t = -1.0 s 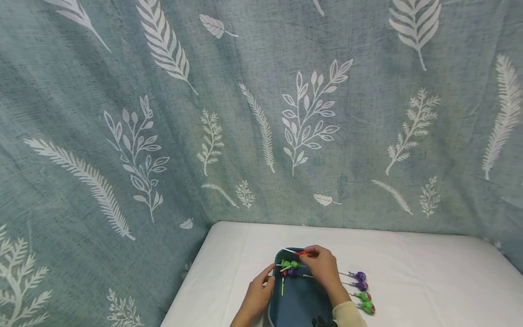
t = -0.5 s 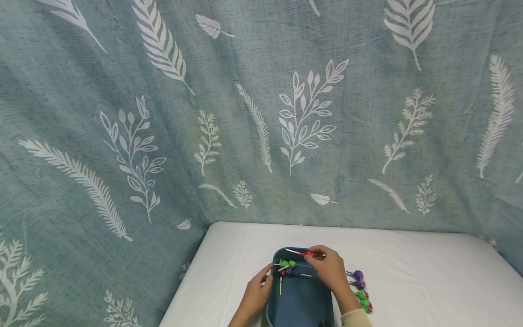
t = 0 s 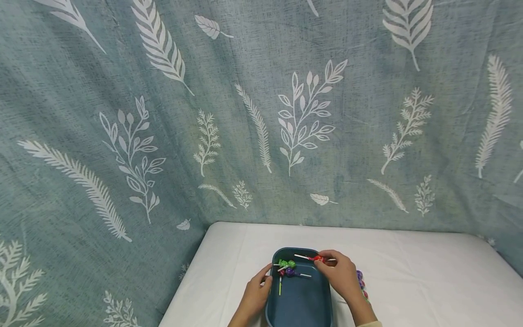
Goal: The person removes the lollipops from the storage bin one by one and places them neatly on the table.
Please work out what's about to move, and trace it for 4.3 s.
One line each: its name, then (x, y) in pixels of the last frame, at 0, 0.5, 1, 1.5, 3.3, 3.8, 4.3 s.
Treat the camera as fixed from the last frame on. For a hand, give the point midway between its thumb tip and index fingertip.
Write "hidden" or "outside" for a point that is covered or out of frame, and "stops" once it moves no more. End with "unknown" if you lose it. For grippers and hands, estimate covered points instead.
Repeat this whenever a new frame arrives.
red lollipop: (317, 259) (329, 266) (337, 271) (347, 281) hidden hidden (363, 317)
right hand: (321, 254) (332, 261) (341, 266) (349, 275) unknown

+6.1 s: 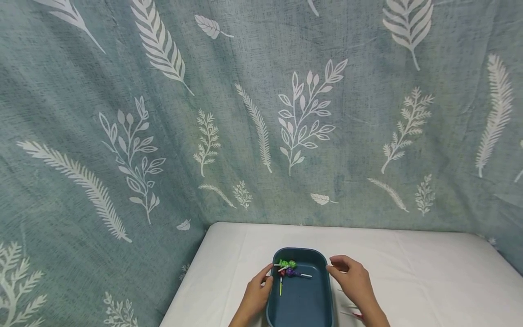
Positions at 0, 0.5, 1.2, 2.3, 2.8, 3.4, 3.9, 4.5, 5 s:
right hand: (332, 260) (321, 251) (309, 248) (300, 257) (299, 259) (297, 263) (297, 264) (300, 260) (301, 257)

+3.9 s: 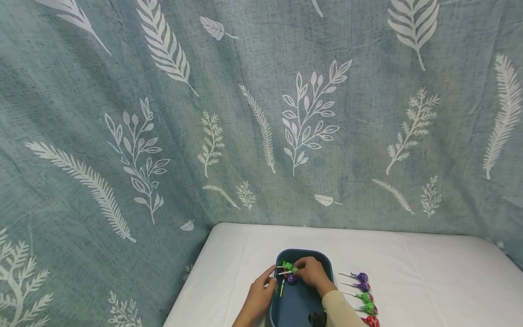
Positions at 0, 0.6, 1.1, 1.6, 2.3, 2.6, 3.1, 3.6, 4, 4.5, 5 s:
green and red lollipop: (294, 270) (295, 266) (297, 262) (303, 259) (317, 258) (322, 258) (335, 258) (350, 260) (366, 266) (381, 275) (390, 283)
right hand: (300, 266) (303, 262) (304, 258) (308, 255) (322, 254) (327, 253) (339, 253) (355, 254) (370, 261) (384, 270) (395, 279)

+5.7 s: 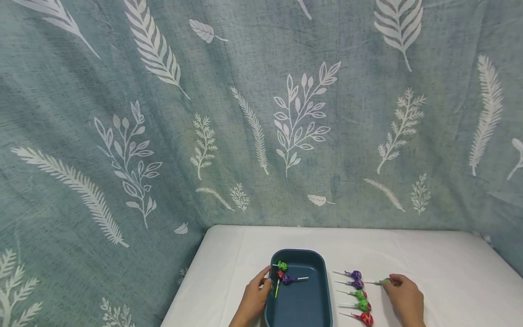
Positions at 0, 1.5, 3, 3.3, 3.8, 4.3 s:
right hand: (389, 277) (372, 260) (327, 244) (316, 243) (305, 247) (295, 252)

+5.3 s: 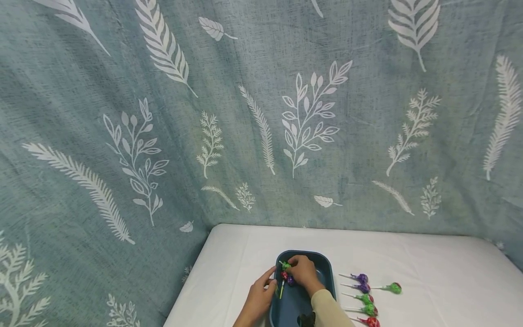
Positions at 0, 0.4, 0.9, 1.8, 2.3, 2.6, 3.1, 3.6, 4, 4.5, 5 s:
bright green lollipop: (287, 266) (286, 265) (291, 264) (308, 261) (321, 263) (328, 264) (341, 268) (356, 273) (368, 277) (382, 283) (392, 291)
right hand: (294, 263) (294, 263) (299, 262) (312, 257) (324, 259) (330, 259) (343, 262) (359, 267) (370, 271) (384, 277) (393, 286)

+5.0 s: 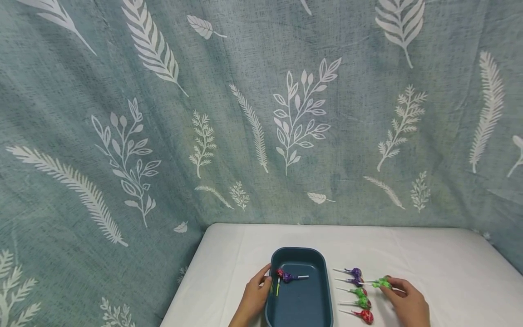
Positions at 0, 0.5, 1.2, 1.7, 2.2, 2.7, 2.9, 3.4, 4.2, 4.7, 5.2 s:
bright green lollipop: (383, 283) (390, 290) stops
right hand: (385, 278) (394, 285) (394, 288) (396, 281) (383, 268) (362, 261) (356, 259) (343, 252) (323, 245) (310, 242) (299, 248)

